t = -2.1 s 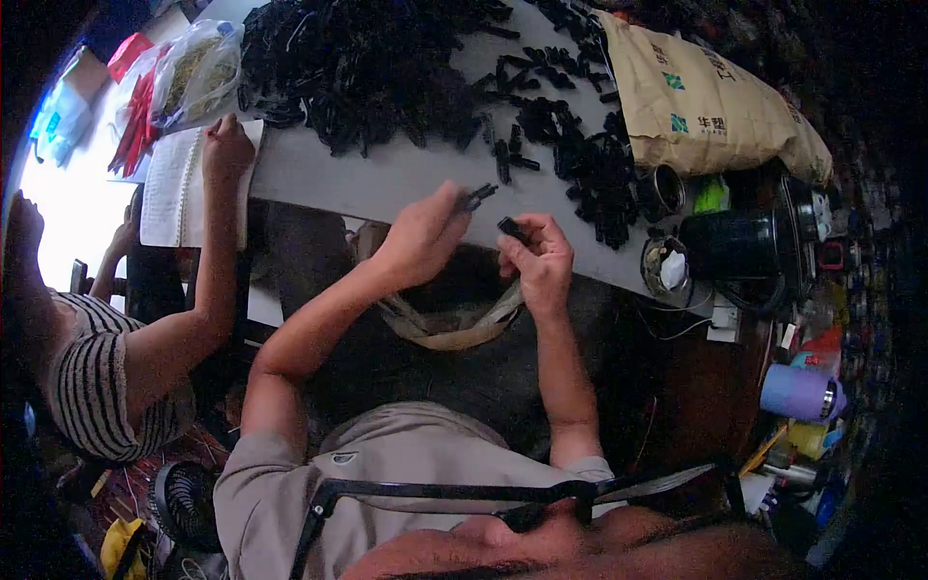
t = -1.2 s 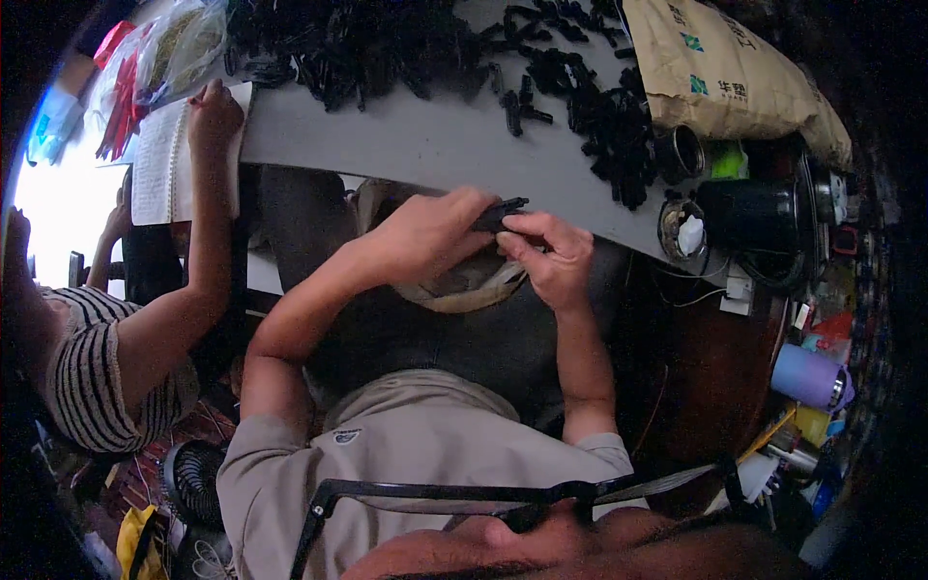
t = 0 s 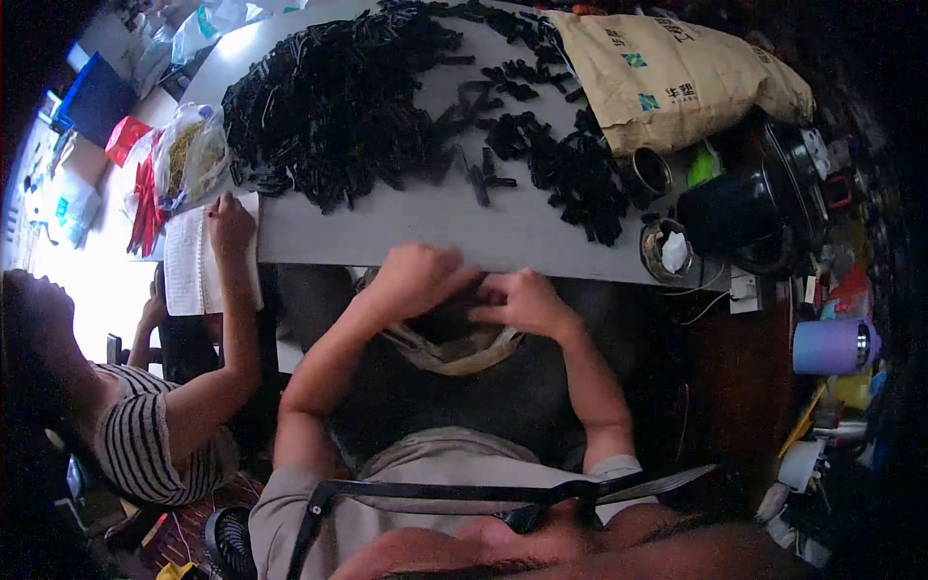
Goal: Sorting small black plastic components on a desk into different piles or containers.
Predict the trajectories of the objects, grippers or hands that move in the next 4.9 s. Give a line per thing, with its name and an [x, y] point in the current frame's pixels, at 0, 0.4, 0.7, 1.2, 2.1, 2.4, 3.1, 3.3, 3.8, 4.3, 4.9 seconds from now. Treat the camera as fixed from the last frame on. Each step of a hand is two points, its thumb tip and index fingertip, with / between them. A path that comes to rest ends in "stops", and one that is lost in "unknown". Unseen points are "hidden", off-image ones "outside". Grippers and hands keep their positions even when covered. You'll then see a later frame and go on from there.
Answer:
long black plastic clip body: [478, 186] [482, 187] [472, 198] [453, 189] [456, 198] [457, 190] [491, 194] [483, 194] [461, 219] hidden hidden
short black plastic clip lever: [502, 183] [501, 184] [511, 189] [497, 189] [495, 196] [499, 177] [495, 205] [485, 205] [483, 217] hidden hidden
long black plastic clip body: [461, 159] [461, 159] [461, 159] [461, 159] [461, 159] [461, 159] [461, 159] [461, 159] [461, 159] [467, 156] [483, 166]
short black plastic clip lever: [487, 162] [487, 162] [487, 162] [487, 162] [487, 162] [487, 162] [487, 162] [487, 162] [487, 162] [487, 162] [508, 186]
left hand: [471, 278]/[460, 262] [486, 219]/[478, 209] [458, 216]/[456, 203] [439, 214]/[443, 190] [435, 214]/[439, 190] [437, 197]/[434, 196] [485, 223]/[482, 204] [480, 235]/[479, 209] [472, 246]/[468, 237] [460, 183]/[472, 162] [466, 184]/[469, 168]
right hand: [481, 304]/[491, 293] [508, 192]/[508, 183] [504, 191]/[508, 181] [491, 190]/[495, 183] [486, 211]/[490, 202] [489, 199]/[494, 190] [505, 219]/[503, 214] [498, 224]/[498, 220] [483, 239]/[487, 233] [488, 239]/[485, 227] [515, 199]/[512, 179]

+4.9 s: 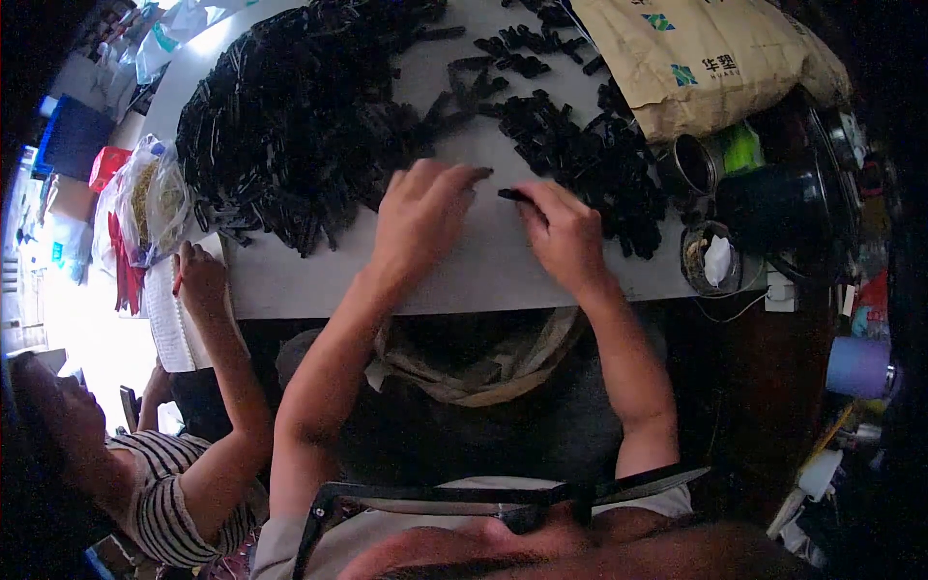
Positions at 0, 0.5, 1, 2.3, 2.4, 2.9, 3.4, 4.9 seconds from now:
long black plastic clip body: [480, 174] [484, 225] [476, 265] hidden hidden hidden hidden hidden
short black plastic clip lever: [513, 196] [493, 246] [494, 257] hidden hidden hidden hidden hidden
long black plastic clip body: hidden hidden [433, 205] [446, 223] [449, 226] [482, 227] [491, 239] hidden
short black plastic clip lever: hidden hidden hidden [574, 201] [575, 204] [507, 238] [503, 251] hidden
long black plastic clip body: hidden hidden hidden [447, 177] [447, 177] [447, 177] [447, 177] [469, 206]
left hand: [460, 199]/[462, 179] [467, 241]/[467, 230] [475, 292]/[471, 261] [426, 250]/[428, 226] [426, 252]/[428, 228] [466, 252]/[466, 238] [486, 270]/[482, 237] [455, 228]/[451, 208]
right hand: [523, 206]/[518, 183] [502, 249]/[492, 241] [498, 264]/[497, 240] [572, 201]/[581, 188] [569, 200]/[575, 184] [507, 241]/[504, 214] [507, 258]/[507, 246] [563, 205]/[575, 194]

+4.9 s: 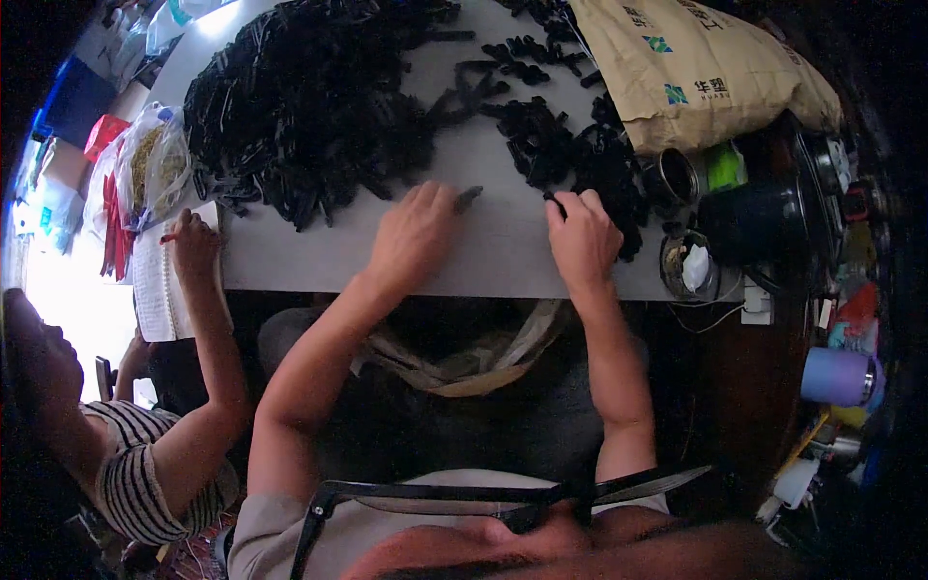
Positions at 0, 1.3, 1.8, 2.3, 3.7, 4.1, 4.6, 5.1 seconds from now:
long black plastic clip body: [465, 199] [490, 213] [482, 235] [478, 249] hidden hidden hidden hidden
short black plastic clip lever: [555, 203] [500, 229] [506, 232] [505, 245] hidden hidden hidden hidden
long black plastic clip body: hidden hidden hidden hidden [389, 163] [456, 196] [472, 206] [483, 228]
short black plastic clip lever: hidden hidden hidden hidden [564, 213] [531, 204] [490, 236] [491, 243]
left hand: [450, 218]/[448, 199] [479, 234]/[486, 207] [481, 258]/[484, 226] [480, 269]/[485, 240] [381, 201]/[387, 180] [444, 219]/[451, 207] [454, 227]/[467, 216] [471, 255]/[473, 224]
right hand: [554, 207]/[567, 198] [507, 231]/[503, 222] [504, 243]/[506, 216] [502, 260]/[504, 243] [571, 221]/[574, 203] [535, 214]/[538, 200] [488, 239]/[481, 235] [498, 249]/[493, 242]

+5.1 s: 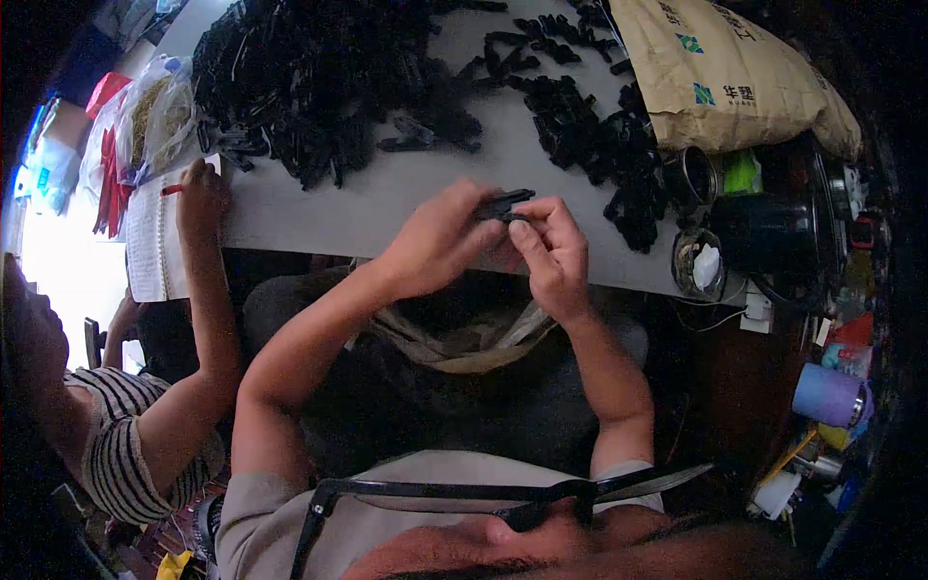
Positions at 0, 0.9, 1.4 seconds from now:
long black plastic clip body: [505, 202] [478, 284] hidden
short black plastic clip lever: [512, 217] [497, 277] hidden
left hand: [490, 228]/[494, 197] [444, 180]/[431, 153] [440, 183]/[420, 171]
right hand: [518, 224]/[513, 217] [490, 284]/[495, 269] [554, 170]/[570, 148]

